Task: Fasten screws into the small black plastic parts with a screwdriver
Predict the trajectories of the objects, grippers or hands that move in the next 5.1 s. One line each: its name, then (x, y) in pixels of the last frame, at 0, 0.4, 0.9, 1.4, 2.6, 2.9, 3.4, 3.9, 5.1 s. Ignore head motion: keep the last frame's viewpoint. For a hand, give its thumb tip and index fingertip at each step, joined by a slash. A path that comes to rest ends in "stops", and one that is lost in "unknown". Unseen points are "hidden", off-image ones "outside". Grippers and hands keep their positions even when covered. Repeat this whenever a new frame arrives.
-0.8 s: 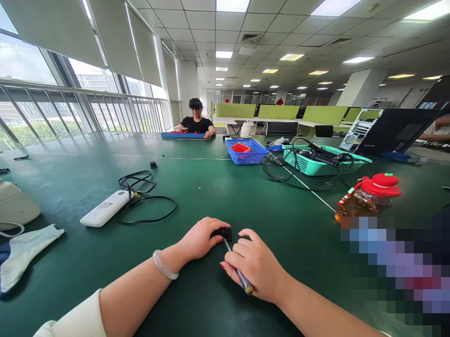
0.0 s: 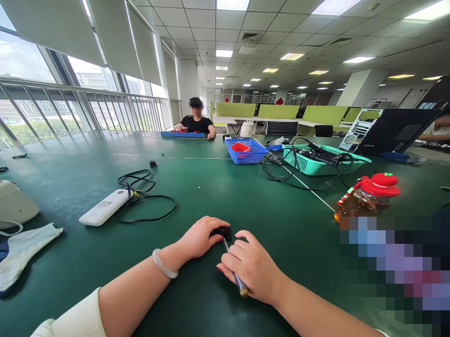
small screwdriver with clear handle: (236, 270) (236, 269) (235, 268) (237, 263) (253, 225) (250, 227) (251, 231) (241, 246) (242, 237)
small round black plastic insert: hidden hidden hidden (224, 225) (223, 214) stops
right hand: (222, 260)/(230, 268) (221, 261)/(229, 267) (220, 263)/(229, 267) (221, 261)/(231, 263) (253, 217)/(244, 226) (247, 221)/(242, 231) (249, 222)/(244, 236) (238, 242)/(233, 249) (238, 231)/(232, 240)

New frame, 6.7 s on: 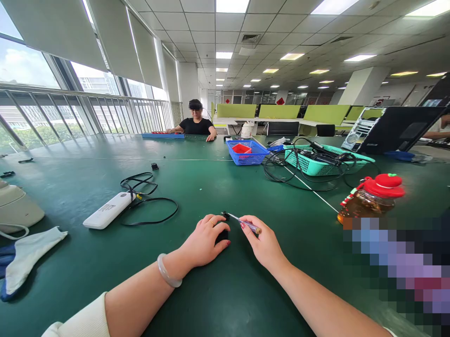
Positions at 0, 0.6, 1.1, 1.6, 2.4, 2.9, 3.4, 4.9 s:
small screwdriver with clear handle: (244, 223) (243, 223) (240, 226) (245, 227) hidden hidden (250, 328) (260, 237)
black plastic housing: (222, 236) (210, 226) (212, 227) (214, 228) (216, 228) (217, 227) (217, 232) (91, 243)
small round black plastic insert: (225, 216) (225, 216) (225, 216) (219, 226) hidden hidden hidden hidden
left hand: (228, 241)/(231, 233) (212, 228)/(216, 213) (220, 231)/(220, 211) (220, 231)/(221, 222) (221, 232)/(223, 224) (221, 232)/(223, 222) (224, 236)/(224, 228) (96, 245)/(101, 234)

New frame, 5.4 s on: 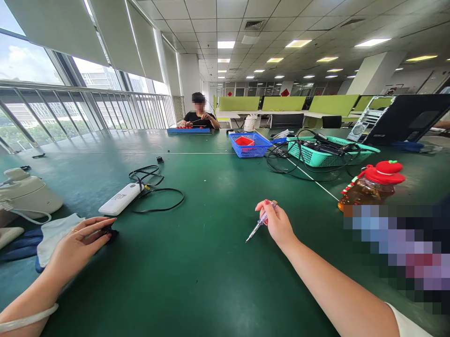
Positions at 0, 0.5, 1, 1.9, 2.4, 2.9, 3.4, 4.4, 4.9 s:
small screwdriver with clear handle: (261, 222) (261, 222) (260, 222) (260, 222) (260, 222) (260, 223) (259, 223) (251, 237) (246, 243)
black plastic housing: (108, 232) (110, 237) (110, 237) (110, 237) (112, 234) (113, 234) (114, 235) (231, 216) (231, 216)
flat black plastic piece: hidden (95, 247) (93, 245) (89, 242) (101, 240) (101, 241) (102, 240) (189, 221) (223, 213)
left hand: (113, 230)/(115, 222) (94, 226)/(99, 224) (110, 230)/(111, 228) (96, 235)/(96, 226) (113, 236)/(118, 223) (113, 238)/(118, 222) (115, 237)/(118, 225) (231, 220)/(236, 207) (232, 221)/(231, 212)
right hand: (264, 200)/(256, 212) (265, 200)/(257, 212) (264, 201)/(256, 212) (264, 202)/(255, 213) (263, 202)/(255, 213) (263, 202)/(255, 213) (262, 202)/(255, 214) (237, 241)/(248, 248) (232, 248)/(240, 247)

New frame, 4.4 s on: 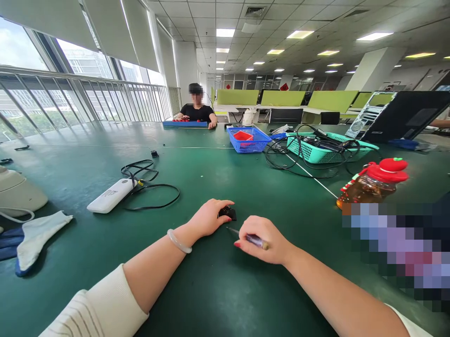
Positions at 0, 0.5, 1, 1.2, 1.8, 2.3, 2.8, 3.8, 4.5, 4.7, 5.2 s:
small screwdriver with clear handle: (249, 238) (244, 244) (237, 244) (243, 237) (244, 233) (240, 240) (244, 232) (260, 209) (252, 220) (255, 220) (249, 224)
small round black plastic insert: hidden hidden hidden hidden (228, 206) (228, 206) (228, 207) (236, 198) stops
flat black plastic piece: (184, 219) (220, 211) (220, 211) (221, 211) (220, 212) (220, 211) (219, 211) hidden hidden hidden hidden
right hand: (234, 242)/(246, 248) (229, 249)/(238, 247) (229, 241)/(237, 246) (232, 233)/(238, 241) (236, 229)/(240, 236) (231, 236)/(236, 243) (234, 229)/(238, 236) (253, 200)/(255, 212) (244, 212)/(247, 225) (247, 212)/(250, 227) (240, 220)/(242, 230)

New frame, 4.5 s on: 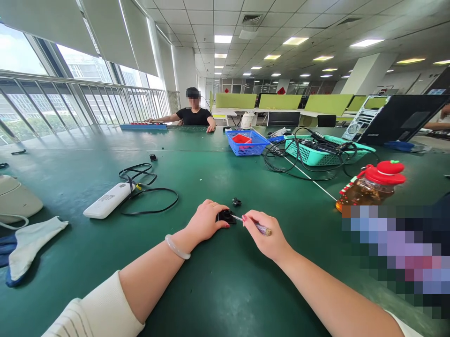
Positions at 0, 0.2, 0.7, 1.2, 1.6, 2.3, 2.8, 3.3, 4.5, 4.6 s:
small screwdriver with clear handle: (252, 225) (255, 225) (248, 229) (251, 224) (251, 221) (251, 220) (256, 215) (253, 210) (248, 220) (254, 217)
small round black plastic insert: (236, 201) (236, 201) (236, 201) (236, 201) (236, 201) (236, 201) (236, 201) (236, 201) (228, 219) (229, 220)
left hand: (228, 224)/(229, 210) (229, 225)/(229, 210) (229, 225)/(228, 210) (229, 225)/(229, 212) (229, 225)/(228, 211) (228, 220)/(231, 210) (223, 209)/(228, 198) (213, 208)/(217, 205) (230, 223)/(231, 207) (231, 223)/(232, 209)
right hand: (243, 217)/(246, 230) (246, 217)/(249, 232) (239, 225)/(241, 235) (243, 220)/(244, 229) (243, 215)/(245, 227) (244, 213)/(244, 224) (251, 212)/(247, 216) (247, 209)/(245, 208) (243, 218)/(240, 222) (250, 213)/(245, 219)

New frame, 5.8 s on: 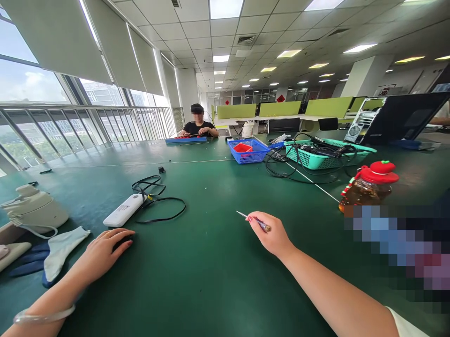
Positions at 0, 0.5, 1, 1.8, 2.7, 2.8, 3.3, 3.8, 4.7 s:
flat black plastic piece: hidden (110, 231) hidden hidden hidden hidden (98, 243) (104, 234) (108, 243)
left hand: (132, 240)/(135, 233) (115, 231)/(117, 223) (111, 231)/(110, 229) (108, 231)/(111, 230) (116, 233)/(115, 233) (114, 233)/(113, 233) (105, 241)/(107, 237) (110, 235)/(109, 226) (117, 241)/(120, 232)

